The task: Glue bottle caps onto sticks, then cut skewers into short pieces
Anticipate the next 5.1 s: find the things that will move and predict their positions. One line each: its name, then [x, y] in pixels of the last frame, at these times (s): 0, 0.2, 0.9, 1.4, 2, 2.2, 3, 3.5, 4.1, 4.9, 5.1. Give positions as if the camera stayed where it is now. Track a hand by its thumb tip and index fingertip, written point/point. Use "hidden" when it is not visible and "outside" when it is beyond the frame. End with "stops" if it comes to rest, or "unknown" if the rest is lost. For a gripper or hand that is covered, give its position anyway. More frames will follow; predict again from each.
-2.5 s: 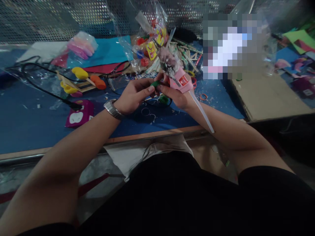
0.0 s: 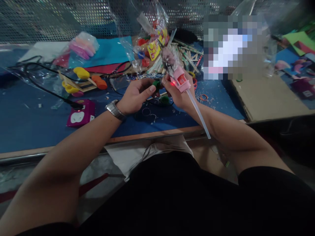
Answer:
pink hot glue gun: [176, 73] [171, 76] [164, 85] [163, 86] [161, 90] [160, 92] [160, 91] [162, 89] [161, 91] [162, 87] [162, 88]
green bottle cap: [157, 85] [157, 86] [152, 99] [149, 99] [149, 98] [150, 98] [151, 98] stops
left hand: [157, 88]/[157, 91] [156, 87]/[158, 94] [162, 107]/[160, 105] [160, 103]/[156, 109] [157, 104]/[152, 113] [160, 102]/[150, 113] [157, 108]/[148, 111] [156, 108]/[144, 110] [155, 111]/[143, 112] [157, 111]/[142, 112] unknown
right hand: [159, 81]/[167, 81] [156, 87]/[165, 85] [152, 98]/[160, 92] [151, 101]/[157, 95] [154, 102]/[157, 98] [155, 102]/[157, 98] [157, 106]/[151, 96] [154, 106]/[145, 93] [154, 109]/[145, 94] [152, 108]/[153, 98] [150, 107]/[157, 100]

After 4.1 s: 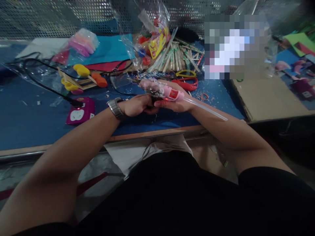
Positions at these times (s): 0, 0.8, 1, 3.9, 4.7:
pink hot glue gun: [162, 90] [163, 86] [164, 86] [165, 80] [168, 79]
green bottle cap: [154, 100] [153, 99] [153, 99] [151, 89] [154, 93]
right hand: [155, 107]/[145, 93] [153, 106]/[154, 97] [151, 105]/[158, 99] [152, 92]/[158, 91] [154, 91]/[162, 89]

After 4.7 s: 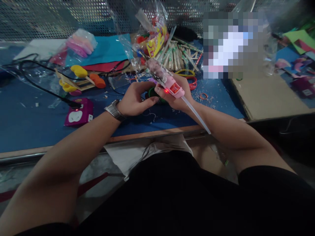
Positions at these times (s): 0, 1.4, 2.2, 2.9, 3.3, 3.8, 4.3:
pink hot glue gun: [166, 79] [172, 77] [174, 74] [175, 72] [176, 71] [171, 77] [178, 69]
green bottle cap: [152, 93] [157, 90] [156, 89] [153, 86] stops
left hand: [160, 99]/[157, 94] [160, 100]/[159, 86] [159, 99]/[159, 84] [158, 97]/[154, 83] [159, 95]/[157, 80] [156, 92]/[159, 88] [157, 91]/[158, 84]
right hand: [152, 91]/[160, 89] [155, 89]/[161, 86] [156, 83]/[163, 86] unknown

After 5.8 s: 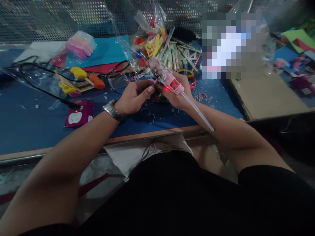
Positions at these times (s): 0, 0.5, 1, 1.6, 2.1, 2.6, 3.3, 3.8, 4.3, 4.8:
pink hot glue gun: [167, 78] [170, 74] [168, 76] [172, 72] [166, 76] [167, 76] [170, 74] [167, 74] [167, 75] [166, 76]
left hand: [154, 87]/[157, 94] [151, 84]/[156, 89] [154, 86]/[157, 88] [149, 80]/[155, 93] [156, 87]/[156, 91] [155, 84]/[156, 93] [148, 77]/[157, 92] [148, 79]/[154, 93] [153, 86]/[158, 90] [153, 87]/[158, 92]
right hand: [153, 88]/[158, 85] [152, 84]/[158, 82] [153, 83]/[162, 86] [155, 78]/[162, 84] [151, 85]/[162, 87] [152, 82]/[164, 87] [155, 81]/[160, 82] [152, 82]/[158, 84] [152, 83]/[162, 87] [152, 85]/[162, 88]

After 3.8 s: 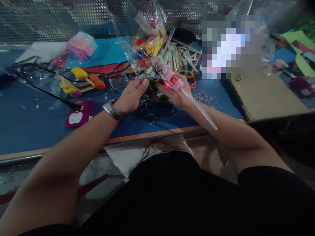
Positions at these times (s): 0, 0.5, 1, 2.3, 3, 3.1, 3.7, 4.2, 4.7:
green bottle cap: [152, 85] [156, 88] [155, 92] [157, 89] [157, 89] [156, 89] [156, 86] stops
left hand: [148, 80]/[155, 94] [153, 86]/[158, 91] [153, 87]/[158, 93] [159, 95]/[154, 89] [158, 97]/[155, 89] [158, 97]/[155, 88] [156, 94]/[154, 84] [157, 98]/[152, 81] [157, 93]/[154, 82]
right hand: [152, 83]/[159, 85] [152, 83]/[162, 88] [153, 86]/[163, 89] [153, 89]/[164, 88] [156, 86]/[162, 87] [156, 85]/[164, 88] [157, 83]/[163, 85] [153, 81]/[167, 91] [154, 83]/[165, 91]

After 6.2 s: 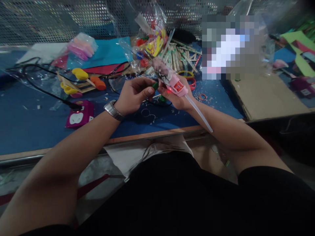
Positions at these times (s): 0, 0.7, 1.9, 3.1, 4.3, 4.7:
pink hot glue gun: [171, 79] [173, 82] [171, 83] [169, 86] [170, 85] [172, 83]
left hand: [154, 90]/[156, 88] [153, 89]/[157, 95] [152, 90]/[154, 100] stops
right hand: [155, 91]/[162, 90] [153, 98]/[161, 91] stops

